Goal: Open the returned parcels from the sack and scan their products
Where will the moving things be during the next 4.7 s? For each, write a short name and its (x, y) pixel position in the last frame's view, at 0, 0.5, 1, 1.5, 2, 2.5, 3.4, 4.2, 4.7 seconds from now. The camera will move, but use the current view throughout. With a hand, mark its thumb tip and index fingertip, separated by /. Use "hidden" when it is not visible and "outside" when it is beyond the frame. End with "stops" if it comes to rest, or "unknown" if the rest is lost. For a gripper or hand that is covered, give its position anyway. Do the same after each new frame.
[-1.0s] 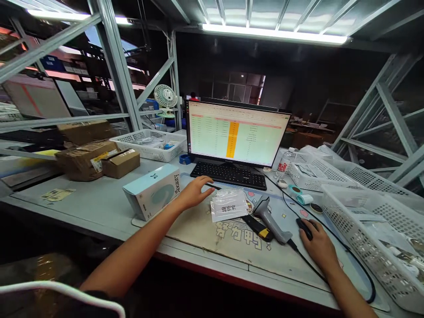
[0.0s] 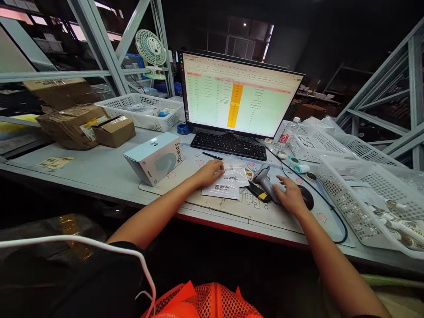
bubble-wrapped white product: (231, 167) (233, 161) (212, 173) (208, 170) stops
black computer mouse: (305, 197) (305, 197) (297, 190) (294, 188) (292, 184) (292, 188) (292, 189) (294, 192) (295, 192)
left hand: (223, 172)/(223, 171) (225, 168)/(223, 161) (207, 177)/(207, 168) (206, 142)/(203, 138) (208, 147)/(203, 140) (210, 149)/(206, 141) stops
right hand: (275, 185)/(276, 176) (282, 184)/(287, 177) (295, 193)/(297, 184) (295, 193)/(296, 186) (296, 193)/(296, 187) (296, 196)/(297, 189) stops

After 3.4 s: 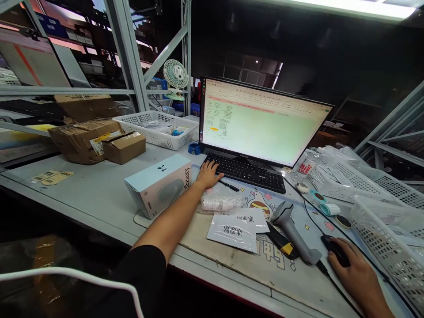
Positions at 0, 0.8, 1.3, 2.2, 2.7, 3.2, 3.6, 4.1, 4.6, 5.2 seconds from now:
bubble-wrapped white product: (221, 204) (221, 204) (221, 204) (221, 204) (221, 204) (221, 204) (221, 204) (221, 204) (233, 201) hidden
black computer mouse: (336, 250) (334, 251) (335, 250) (337, 253) (337, 253) (336, 251) (336, 249) (335, 248) (343, 250) (350, 258)
left hand: (223, 174)/(218, 165) (223, 174)/(218, 165) (224, 176)/(220, 166) (224, 176)/(221, 167) (224, 175)/(221, 167) (225, 176)/(222, 167) (226, 176)/(224, 169) (224, 167)/(222, 163) (227, 206)/(224, 199) (226, 197)/(228, 178)
right hand: (331, 252)/(330, 240) (326, 250)/(326, 239) (326, 250)/(327, 238) (331, 254)/(331, 243) (333, 254)/(331, 244) (331, 253)/(330, 242) (329, 249)/(329, 240) (330, 247)/(329, 238) (330, 243)/(327, 231) (293, 236)/(296, 223)

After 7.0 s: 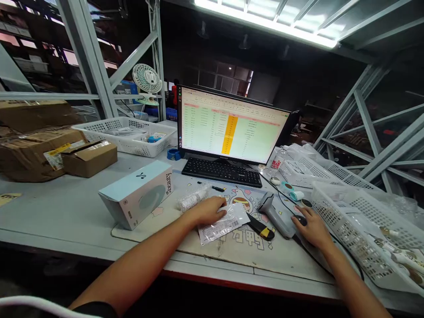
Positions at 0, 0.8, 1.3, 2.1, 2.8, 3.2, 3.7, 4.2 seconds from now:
white sachets: (223, 223) (210, 222) (215, 218) (215, 218) (218, 220) (216, 223) (234, 218) (322, 161)
bubble-wrapped white product: (193, 199) (193, 199) (193, 199) (193, 199) (193, 199) (193, 199) (193, 199) (204, 190)
black computer mouse: (300, 218) (304, 221) (305, 221) (302, 224) (300, 223) (299, 223) (312, 228) (312, 228)
left hand: (225, 213)/(224, 210) (220, 205)/(212, 209) (252, 189)/(249, 180) (243, 195)/(240, 187) (230, 214)/(227, 199) (229, 221)/(228, 194) (247, 204)/(235, 201) (211, 194)/(201, 184)
right hand: (292, 216)/(293, 206) (300, 222)/(297, 216) (300, 221)/(298, 216) (297, 223)/(295, 216) (295, 224)/(295, 216) (295, 224)/(296, 217) (278, 227)/(275, 210) (319, 160)/(316, 168)

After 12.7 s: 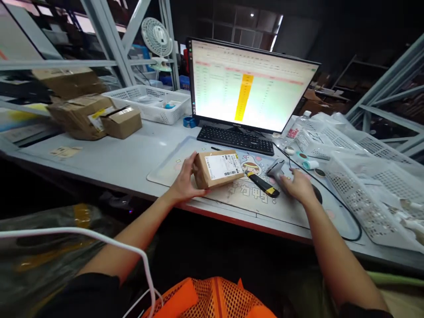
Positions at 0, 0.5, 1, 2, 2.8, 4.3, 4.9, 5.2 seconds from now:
grey barcode scanner: (278, 173) (280, 157) (271, 153) (280, 175) stops
black and yellow utility knife: (263, 185) (263, 185) (263, 185) (263, 185) (253, 175) (239, 164) (238, 172) (246, 162)
small brown cardboard parcel: (219, 170) (221, 170) (214, 174) (201, 167) (202, 167) (202, 172) (201, 170) (187, 161)
left hand: (208, 193)/(193, 152) (211, 190)/(196, 153) (200, 175)/(196, 156) (196, 175)/(188, 157) (196, 176)/(189, 156) (198, 183)/(191, 162) (196, 179)/(188, 161) (197, 186)/(170, 168)
right hand: (281, 174)/(290, 169) (278, 166)/(281, 170) (267, 161)/(272, 165) (257, 153)/(257, 152) (252, 176)/(250, 174) (235, 161)/(231, 164) (232, 169)/(231, 177) (240, 159)/(238, 164)

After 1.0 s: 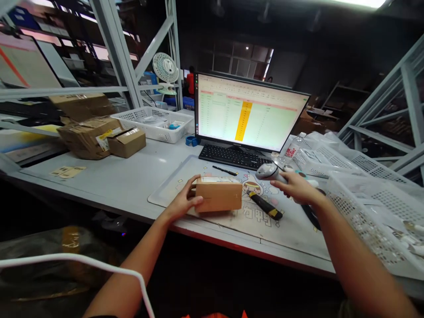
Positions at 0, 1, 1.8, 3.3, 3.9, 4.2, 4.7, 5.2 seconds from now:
grey barcode scanner: (273, 173) (283, 196) stops
black and yellow utility knife: (266, 206) (266, 206) (255, 195) (243, 185) (242, 193) (249, 183) (244, 185) (244, 184)
small brown cardboard parcel: (218, 194) (204, 187) (206, 187) (206, 192) (204, 190) (191, 181) (201, 182) (209, 192)
left hand: (205, 197)/(200, 176) (199, 196)/(191, 176) (199, 197)/(193, 176) (201, 204)/(195, 181) (200, 200)/(191, 180) (201, 208)/(174, 189) (195, 184)/(179, 160) (204, 204)/(199, 182)
right hand: (270, 182)/(275, 185) (258, 171)/(258, 169) (255, 196)/(253, 193) (238, 181)/(234, 184) (236, 190)/(235, 198) (243, 180)/(241, 184) (238, 185)/(237, 183) (237, 186)/(235, 181)

